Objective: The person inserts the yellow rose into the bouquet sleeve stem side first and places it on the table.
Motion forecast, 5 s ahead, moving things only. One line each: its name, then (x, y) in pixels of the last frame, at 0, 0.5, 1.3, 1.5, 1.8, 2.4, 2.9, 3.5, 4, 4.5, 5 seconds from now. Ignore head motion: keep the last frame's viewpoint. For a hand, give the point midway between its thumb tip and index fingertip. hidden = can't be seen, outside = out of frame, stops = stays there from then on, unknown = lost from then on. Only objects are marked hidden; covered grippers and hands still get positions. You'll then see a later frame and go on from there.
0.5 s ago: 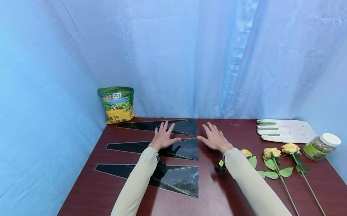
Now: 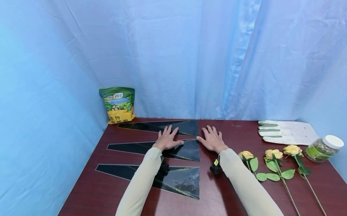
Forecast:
right hand: (203, 132) (203, 130) (200, 127) (199, 127) (198, 121) (204, 118) (202, 116) (195, 116) (194, 118) (189, 122) (188, 123)

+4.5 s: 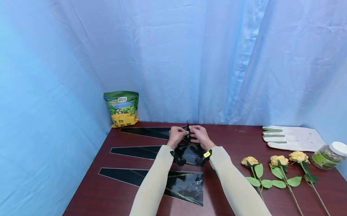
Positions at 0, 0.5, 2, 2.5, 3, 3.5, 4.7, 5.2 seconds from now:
right hand: (192, 126) (191, 127) (199, 131) (197, 127) (205, 119) (235, 127) (271, 192) (266, 206)

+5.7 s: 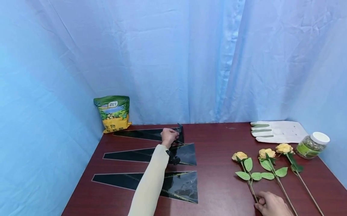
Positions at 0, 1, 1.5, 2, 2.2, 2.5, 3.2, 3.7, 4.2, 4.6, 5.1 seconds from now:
yellow rose: (248, 177) (247, 167) (249, 153) (252, 141) (253, 139) (251, 133) (241, 119) (230, 114) (220, 112) (214, 113) (210, 113)
right hand: (257, 202) (252, 185) (249, 169) (249, 154) (248, 149) (244, 141) (228, 127) (217, 121) (209, 118) (204, 117) (201, 117)

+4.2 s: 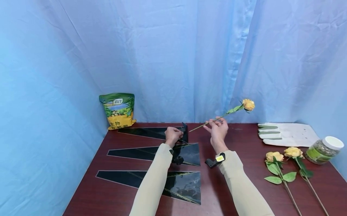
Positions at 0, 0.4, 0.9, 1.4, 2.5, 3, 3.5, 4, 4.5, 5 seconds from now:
yellow rose: (228, 113) (220, 114) (216, 114) (215, 114) (219, 121) (214, 124) (215, 122) (212, 122) (213, 122) (208, 123)
black bouquet sleeve: (160, 133) (160, 133) (161, 133) (161, 133) (164, 133) (167, 134) (166, 134) (167, 135) stops
left hand: (185, 133) (185, 132) (185, 133) (185, 133) (190, 130) (195, 126) (196, 125) stops
right hand: (215, 118) (209, 117) (206, 117) (206, 117) (210, 122) (205, 123) (208, 121) (207, 120) (208, 120) (205, 122)

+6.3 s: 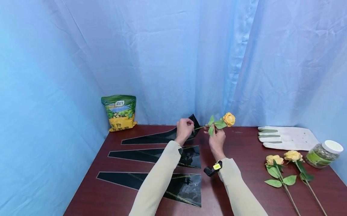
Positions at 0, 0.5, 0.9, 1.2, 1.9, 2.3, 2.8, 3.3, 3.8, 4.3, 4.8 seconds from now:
black bouquet sleeve: (168, 136) (172, 134) (173, 134) (171, 136) (174, 135) (176, 134) (175, 134) (174, 134) (175, 135) stops
left hand: (197, 124) (200, 124) (200, 124) (200, 124) (203, 123) (203, 123) (201, 122) (198, 125) (202, 122) (202, 122) (205, 123)

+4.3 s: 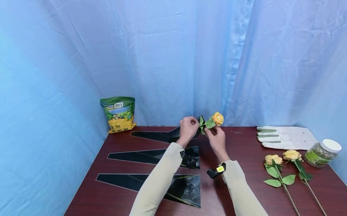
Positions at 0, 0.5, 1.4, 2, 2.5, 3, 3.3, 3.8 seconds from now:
left hand: (201, 123) (203, 124) (204, 123) (205, 124) (200, 118) (193, 126) (193, 133) (193, 131)

